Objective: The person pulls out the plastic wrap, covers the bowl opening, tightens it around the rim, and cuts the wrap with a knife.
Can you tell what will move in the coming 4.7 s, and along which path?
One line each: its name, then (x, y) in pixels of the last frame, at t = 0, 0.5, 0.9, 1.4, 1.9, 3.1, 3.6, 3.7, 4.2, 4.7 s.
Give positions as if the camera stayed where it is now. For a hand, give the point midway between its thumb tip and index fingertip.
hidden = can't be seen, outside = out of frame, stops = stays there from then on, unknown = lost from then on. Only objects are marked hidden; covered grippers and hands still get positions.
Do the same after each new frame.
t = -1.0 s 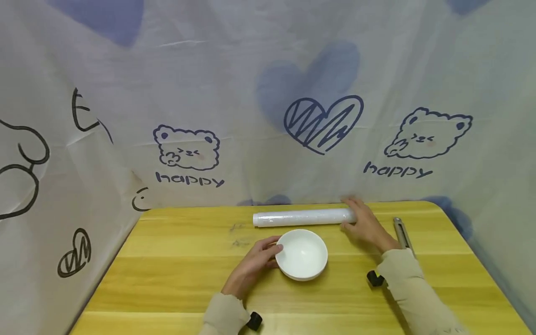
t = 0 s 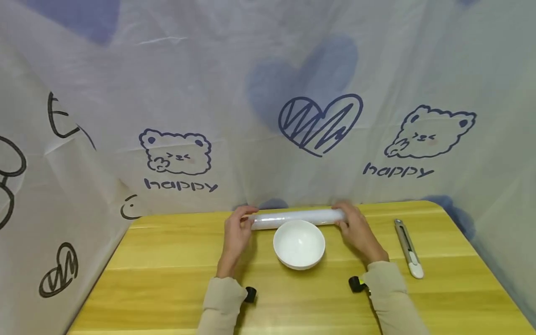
right hand: (329, 211) (330, 217) (332, 218) (334, 216) (334, 213) (338, 214) (338, 221) stops

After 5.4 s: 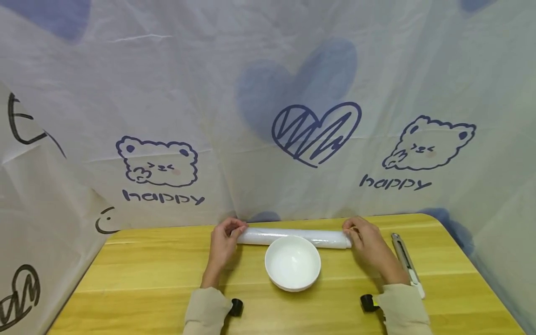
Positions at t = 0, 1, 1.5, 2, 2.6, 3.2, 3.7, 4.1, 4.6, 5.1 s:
left hand: (245, 222) (244, 223) (244, 223) (244, 223) (253, 230) (256, 229) (265, 234) (264, 229) (255, 230) (253, 223)
right hand: (339, 228) (339, 231) (334, 236) (335, 228) (323, 230) (321, 226) (306, 235) (308, 226) (316, 228) (319, 222)

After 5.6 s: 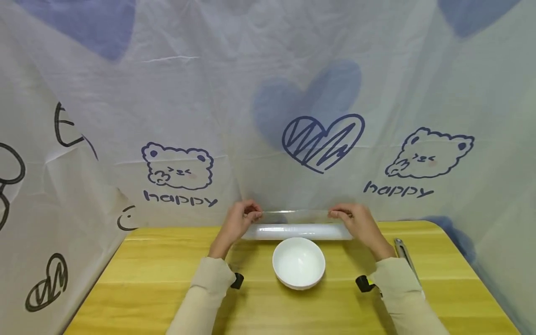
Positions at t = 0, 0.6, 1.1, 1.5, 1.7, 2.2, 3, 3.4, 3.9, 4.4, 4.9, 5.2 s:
roll of plastic wrap: (297, 232) (299, 229) (297, 230) (296, 234) (295, 233) (296, 236) (296, 242) stops
left hand: (260, 210) (257, 198) (254, 192) (253, 189) (253, 188) (251, 182) (251, 189) (247, 206) (244, 267) (248, 305) (252, 305) (254, 297)
right hand: (326, 210) (326, 197) (325, 192) (325, 190) (326, 188) (327, 181) (333, 187) (337, 206) (341, 270) (339, 310) (334, 314) (332, 306)

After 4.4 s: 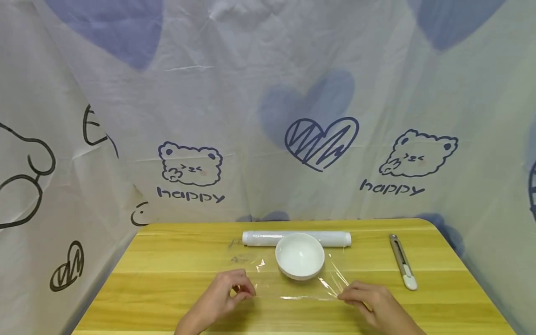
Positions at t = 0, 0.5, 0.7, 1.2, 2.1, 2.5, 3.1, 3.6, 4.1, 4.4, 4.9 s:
white bowl: (300, 256) (300, 256) (300, 256) (300, 256) (300, 255) (300, 255) (300, 255) (300, 253) (293, 258) (290, 260) (287, 260)
roll of plastic wrap: (296, 237) (297, 237) (296, 237) (297, 236) (297, 236) (297, 236) (298, 237) (297, 235) (306, 246) (312, 253) (315, 263)
left hand: (254, 289) (257, 291) (259, 285) (263, 272) (270, 249) (272, 248) (276, 260) (287, 264) (280, 265) (277, 263) (272, 260)
right hand: (336, 293) (332, 299) (331, 293) (329, 278) (320, 252) (320, 247) (329, 229) (313, 226) (320, 245) (322, 255) (317, 262)

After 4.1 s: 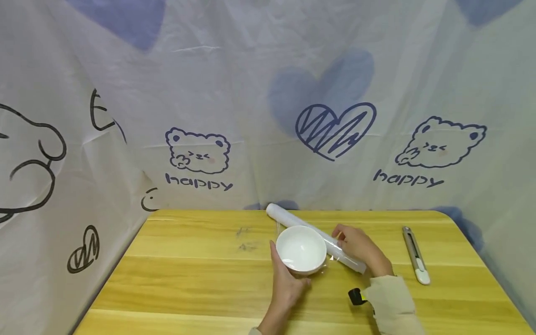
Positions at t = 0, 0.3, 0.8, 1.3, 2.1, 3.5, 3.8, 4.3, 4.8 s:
white bowl: (301, 249) (298, 251) (295, 251) (291, 244) (290, 242) stops
roll of plastic wrap: (315, 237) (321, 245) (324, 255) (321, 256) (318, 255) (330, 248) (331, 250) (335, 253) (337, 257)
left hand: (288, 256) (285, 254) (279, 250) (274, 243) stops
right hand: (329, 237) (331, 247) (326, 254) (321, 249) (315, 246) (323, 236) (327, 234) (330, 240) (332, 244)

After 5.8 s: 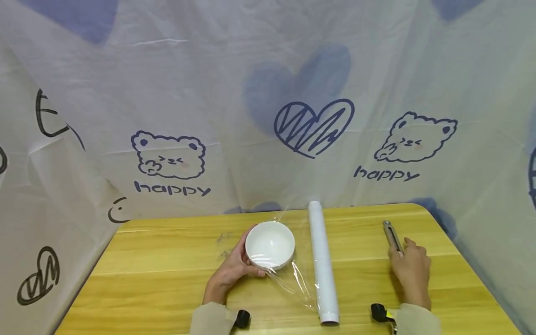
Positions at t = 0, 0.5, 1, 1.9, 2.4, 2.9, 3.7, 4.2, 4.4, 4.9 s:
gray and white utility knife: (396, 246) (395, 239) (376, 241) (331, 223) (311, 223) (316, 220) (316, 217) (315, 217) (314, 217) (315, 222)
left hand: (259, 245) (258, 245) (258, 245) (261, 217) (290, 202) (300, 206) (302, 210) stops
right hand: (393, 238) (385, 235) (367, 242) (326, 219) (308, 219) (314, 219) (313, 217) (312, 218) (312, 219) (313, 224)

